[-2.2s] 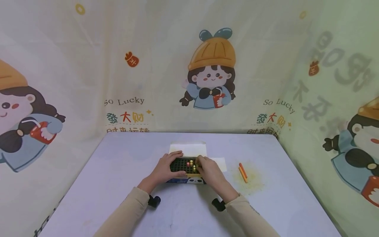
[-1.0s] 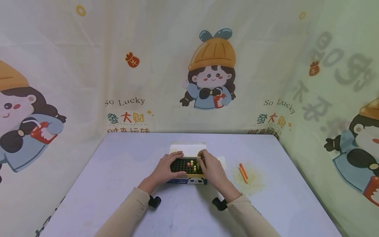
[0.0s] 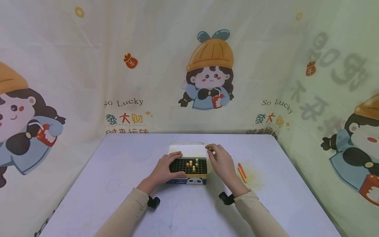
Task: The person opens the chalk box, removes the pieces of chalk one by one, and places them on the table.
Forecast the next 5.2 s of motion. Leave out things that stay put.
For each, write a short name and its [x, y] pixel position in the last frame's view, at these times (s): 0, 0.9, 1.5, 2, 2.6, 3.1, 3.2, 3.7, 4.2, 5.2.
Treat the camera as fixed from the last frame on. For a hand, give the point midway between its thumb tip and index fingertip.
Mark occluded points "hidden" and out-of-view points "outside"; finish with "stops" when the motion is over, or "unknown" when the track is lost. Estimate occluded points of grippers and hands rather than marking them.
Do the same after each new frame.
green chalk stick: [212, 151] [215, 155] [219, 157] [224, 159] [227, 161] [228, 163] [229, 164] hidden hidden hidden
right hand: [207, 151] [210, 155] [215, 156] [220, 158] [226, 162] [231, 165] [232, 166] [237, 168] [237, 170] [226, 146]

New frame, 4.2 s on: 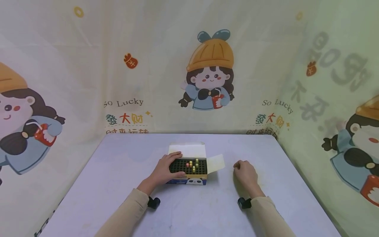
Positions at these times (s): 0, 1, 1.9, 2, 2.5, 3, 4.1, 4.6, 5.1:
right hand: [237, 170] [226, 147] [194, 163] [193, 164] [189, 166] [186, 167] [186, 166] [186, 162] [187, 159]

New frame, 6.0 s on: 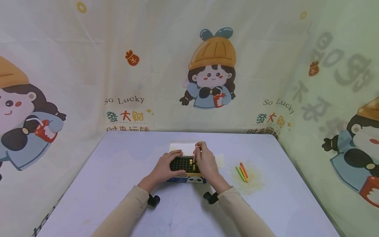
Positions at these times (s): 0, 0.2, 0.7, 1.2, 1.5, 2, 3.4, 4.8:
pink chalk stick: [195, 155] [198, 154] [209, 151] [216, 155] [220, 159] [228, 167] hidden [242, 175]
right hand: [194, 147] [196, 147] [203, 149] [211, 153] [218, 158] [230, 169] [239, 171] [215, 149]

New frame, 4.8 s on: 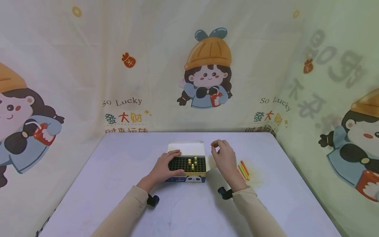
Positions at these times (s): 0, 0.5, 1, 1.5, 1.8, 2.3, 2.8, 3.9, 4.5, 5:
right hand: [212, 148] [187, 162] [181, 168] [182, 168] [186, 166] [186, 165] [187, 163] [185, 154] [185, 151] [194, 148]

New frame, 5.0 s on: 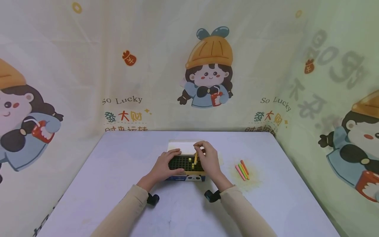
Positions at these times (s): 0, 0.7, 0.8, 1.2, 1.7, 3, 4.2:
yellow chalk stick: [196, 157] [223, 156] [225, 157] [231, 158] [234, 162] hidden [236, 170]
right hand: [194, 148] [223, 146] [225, 147] [229, 154] [231, 162] [229, 157] [194, 165]

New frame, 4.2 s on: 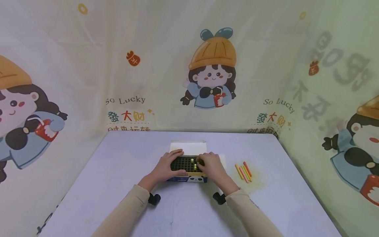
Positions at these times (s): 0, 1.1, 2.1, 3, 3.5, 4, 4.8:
green chalk stick: [197, 163] [198, 160] [218, 152] [233, 161] [233, 164] hidden hidden
right hand: [197, 166] [196, 158] [214, 149] [231, 161] [232, 166] [232, 159] [213, 151]

